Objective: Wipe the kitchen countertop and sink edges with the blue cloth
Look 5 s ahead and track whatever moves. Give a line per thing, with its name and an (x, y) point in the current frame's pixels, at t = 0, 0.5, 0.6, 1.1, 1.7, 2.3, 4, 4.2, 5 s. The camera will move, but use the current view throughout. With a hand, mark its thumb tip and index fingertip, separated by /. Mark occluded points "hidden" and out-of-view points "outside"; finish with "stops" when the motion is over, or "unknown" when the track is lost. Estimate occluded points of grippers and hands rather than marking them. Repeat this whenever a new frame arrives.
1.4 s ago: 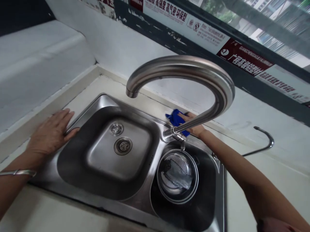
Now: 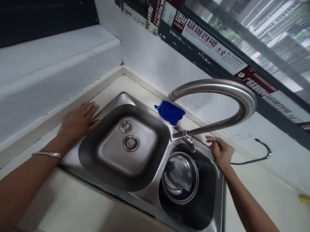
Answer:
blue cloth: (170, 113) (166, 109) (165, 109) (146, 93) (151, 98) (157, 103) (155, 103) (145, 96) (116, 85)
right hand: (210, 141)/(203, 139) (165, 111)/(168, 105) (165, 109)/(168, 106) (143, 92)/(147, 94) (152, 97)/(155, 98) (157, 101)/(160, 104) (156, 101)/(158, 103) (145, 93)/(148, 96) (115, 85)/(115, 87)

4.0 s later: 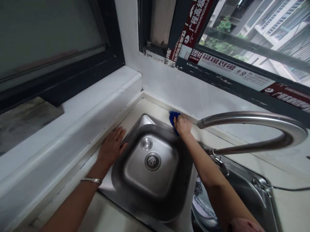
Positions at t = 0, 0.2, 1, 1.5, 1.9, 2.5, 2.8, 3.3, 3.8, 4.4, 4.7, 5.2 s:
blue cloth: (174, 119) (165, 114) (139, 108) (128, 118) (142, 107) (127, 125) (134, 117) (141, 111) (131, 109) (130, 112) (116, 122) (133, 110)
left hand: (127, 142)/(125, 130) (126, 142)/(125, 130) (126, 143)/(125, 131) (125, 143)/(124, 134) (126, 144)/(125, 134) (125, 144)/(123, 134) (126, 144)/(124, 134) (126, 144)/(124, 134) (126, 144)/(124, 134) (126, 144)/(124, 135) (125, 144)/(122, 139) (123, 144)/(123, 135)
right hand: (176, 117)/(178, 119) (164, 111)/(167, 113) (138, 108)/(138, 109) (129, 116)/(131, 116) (141, 101)/(144, 101) (123, 125)/(129, 121) (132, 113)/(136, 111) (140, 104)/(143, 105) (133, 102)/(137, 103) (131, 103)/(135, 105) (116, 118)/(121, 119) (134, 100)/(138, 102)

